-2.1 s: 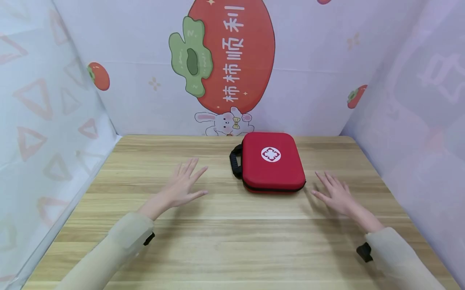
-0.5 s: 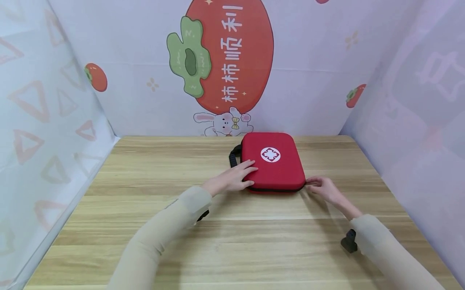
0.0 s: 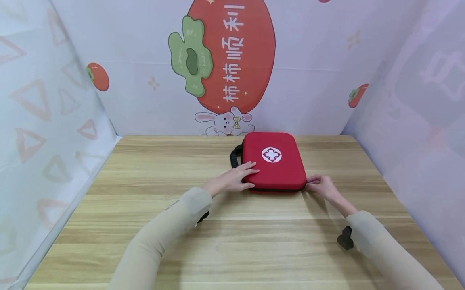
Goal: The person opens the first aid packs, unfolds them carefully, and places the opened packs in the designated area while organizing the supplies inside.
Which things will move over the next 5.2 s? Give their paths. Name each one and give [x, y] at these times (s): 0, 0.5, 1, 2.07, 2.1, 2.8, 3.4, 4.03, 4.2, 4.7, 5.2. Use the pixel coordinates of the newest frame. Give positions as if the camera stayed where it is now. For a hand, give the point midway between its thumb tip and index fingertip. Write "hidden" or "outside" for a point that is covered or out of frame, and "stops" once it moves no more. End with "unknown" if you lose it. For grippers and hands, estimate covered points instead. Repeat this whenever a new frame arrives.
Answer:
red first aid case: [273, 161] [273, 161] [272, 161] [270, 169] [270, 169] [249, 178] [238, 190] [240, 184] stops
left hand: [257, 179] [256, 181] [256, 181] [257, 196] [257, 197] [265, 211] [270, 215] [275, 205] unknown
right hand: [308, 184] [309, 189] [304, 197] [300, 205] [300, 205] [294, 186] [281, 182] [288, 200] [289, 203] [283, 216] [283, 215]

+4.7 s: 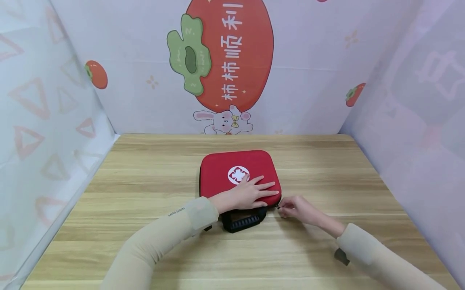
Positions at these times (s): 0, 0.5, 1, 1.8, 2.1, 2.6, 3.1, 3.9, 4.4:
red first aid case: [239, 181] [239, 180] [242, 179] [240, 188] [241, 191] [243, 196] [243, 197] [243, 179] [244, 179]
right hand: [281, 214] [280, 213] [285, 205] [287, 185] [284, 180] [281, 177] [282, 180] [284, 206] [275, 219]

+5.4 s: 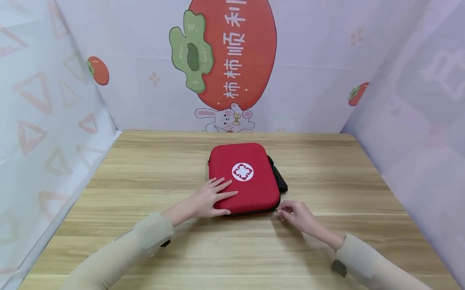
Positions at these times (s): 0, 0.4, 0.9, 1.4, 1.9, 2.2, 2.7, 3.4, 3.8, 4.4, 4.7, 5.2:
red first aid case: [243, 178] [237, 180] [229, 185] [228, 188] [231, 183] [232, 178] [232, 178] [232, 179] [232, 179] [232, 178] [232, 177] [235, 173]
left hand: [232, 204] [227, 212] [241, 220] [253, 218] [260, 208] unknown
right hand: [278, 214] [281, 204] [279, 185] [273, 174] [275, 181] [278, 197] [266, 216] [273, 198] [270, 170] [259, 155] [260, 156] [269, 164]

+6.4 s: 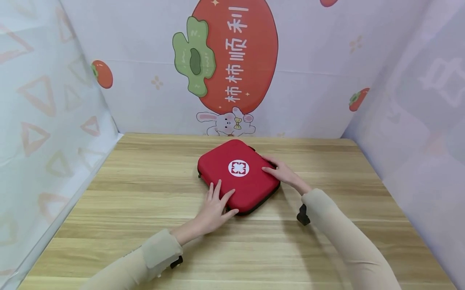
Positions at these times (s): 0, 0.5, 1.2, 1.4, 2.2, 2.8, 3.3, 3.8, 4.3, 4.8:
red first aid case: [239, 176] [240, 176] [248, 179] [248, 179] [246, 176] [245, 173] [244, 173] [244, 172] [241, 175] [233, 177]
left hand: [235, 202] [236, 199] [235, 196] [236, 197] [235, 194] [242, 192] [258, 182] [255, 175] [227, 166] [195, 156]
right hand: [263, 162] [265, 168] [274, 186] [276, 189] [276, 179] [269, 170] [263, 165] [269, 165] [274, 177] [278, 181]

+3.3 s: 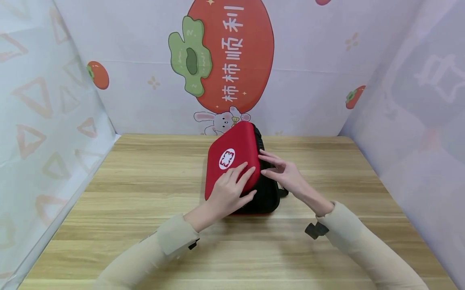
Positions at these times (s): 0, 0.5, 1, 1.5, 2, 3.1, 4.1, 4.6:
red first aid case: [241, 172] [241, 171] [239, 174] [230, 176] [220, 177] [231, 186] [234, 192] [234, 192]
left hand: [255, 181] [252, 174] [224, 165] [191, 156] [165, 161] [161, 192] [162, 211] [159, 212]
right hand: [260, 163] [266, 163] [272, 176] [275, 180] [276, 183] [298, 192] [302, 195] [302, 195]

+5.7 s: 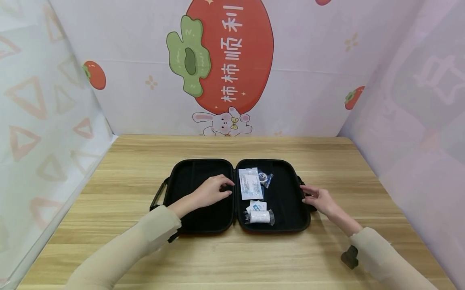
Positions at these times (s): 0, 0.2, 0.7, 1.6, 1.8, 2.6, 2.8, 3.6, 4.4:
white and teal dressing packet: [251, 184] [251, 184] [251, 184] [252, 180] [252, 177] [247, 169] [241, 167] [198, 169] [179, 172]
left hand: [233, 190] [240, 191] [250, 191] [251, 189] [250, 183] [241, 160] [231, 156] [191, 155] [173, 158]

